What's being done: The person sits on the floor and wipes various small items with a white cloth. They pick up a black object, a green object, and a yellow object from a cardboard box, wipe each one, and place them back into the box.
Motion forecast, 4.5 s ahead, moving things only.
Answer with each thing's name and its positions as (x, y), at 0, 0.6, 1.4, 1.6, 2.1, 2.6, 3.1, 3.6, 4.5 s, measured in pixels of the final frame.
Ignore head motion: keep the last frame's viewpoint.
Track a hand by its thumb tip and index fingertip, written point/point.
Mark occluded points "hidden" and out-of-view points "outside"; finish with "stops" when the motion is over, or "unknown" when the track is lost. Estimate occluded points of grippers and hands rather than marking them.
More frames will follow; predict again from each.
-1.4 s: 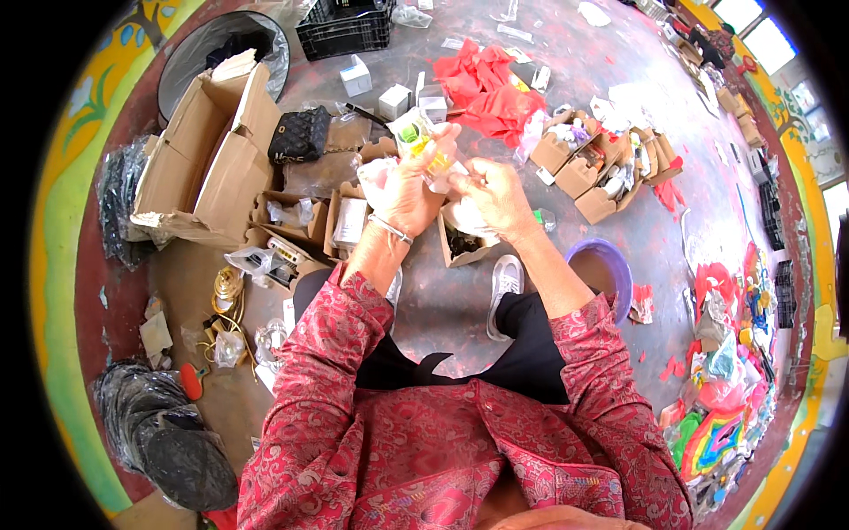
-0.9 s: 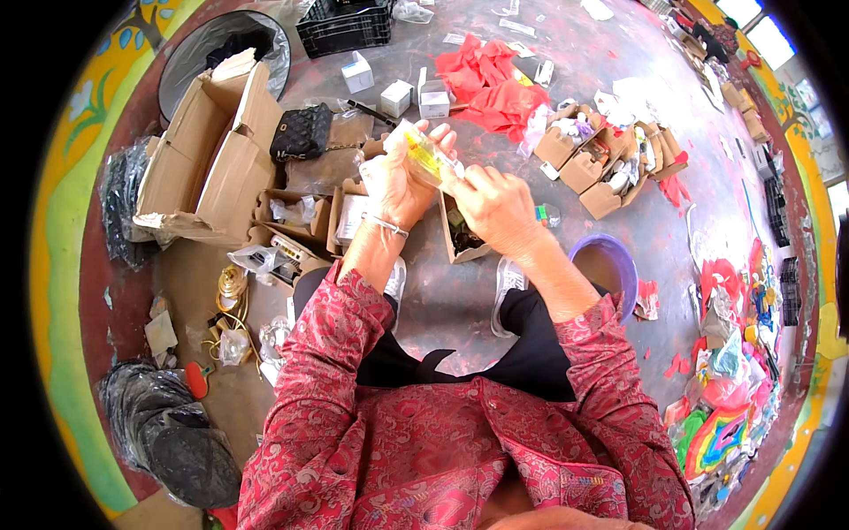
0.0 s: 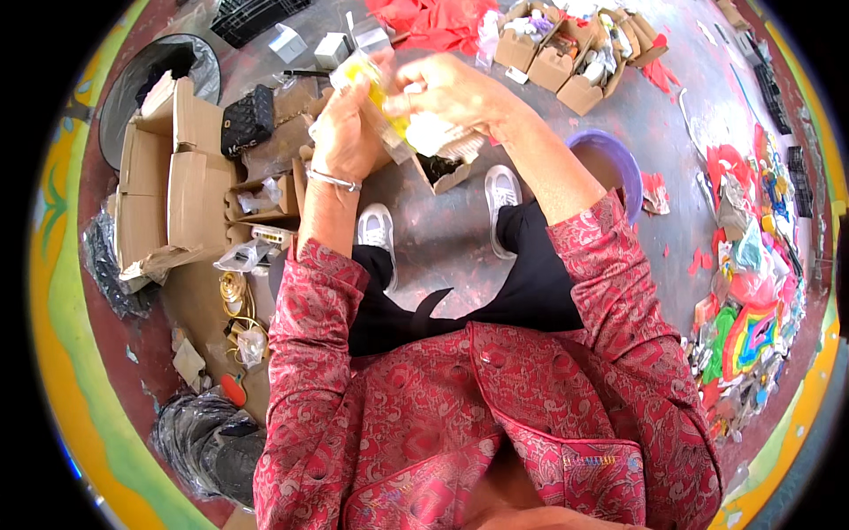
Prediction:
yellow item in clear plastic packaging: (374, 103) (444, 80) (403, 79) (410, 81) (375, 86) (411, 110) hidden hidden hidden
white cloth: (440, 136) (484, 104) (459, 118) (472, 125) (447, 130) (482, 131) (458, 125) (468, 129) (556, 131)
left hand: (365, 73)/(386, 58) (323, 75)/(332, 76) (402, 86)/(390, 84) (404, 81)/(402, 79) (367, 74)/(369, 73) (407, 117)/(405, 100) (392, 92)/(361, 56) (381, 101)/(366, 73) (429, 188)/(433, 164)
right hand: (397, 105)/(404, 100) (451, 85)/(462, 87) (429, 94)/(430, 95) (435, 97)/(436, 98) (412, 97)/(419, 100) (441, 105)/(439, 98) (460, 114)/(468, 112) (454, 104)/(458, 103) (545, 110)/(547, 110)

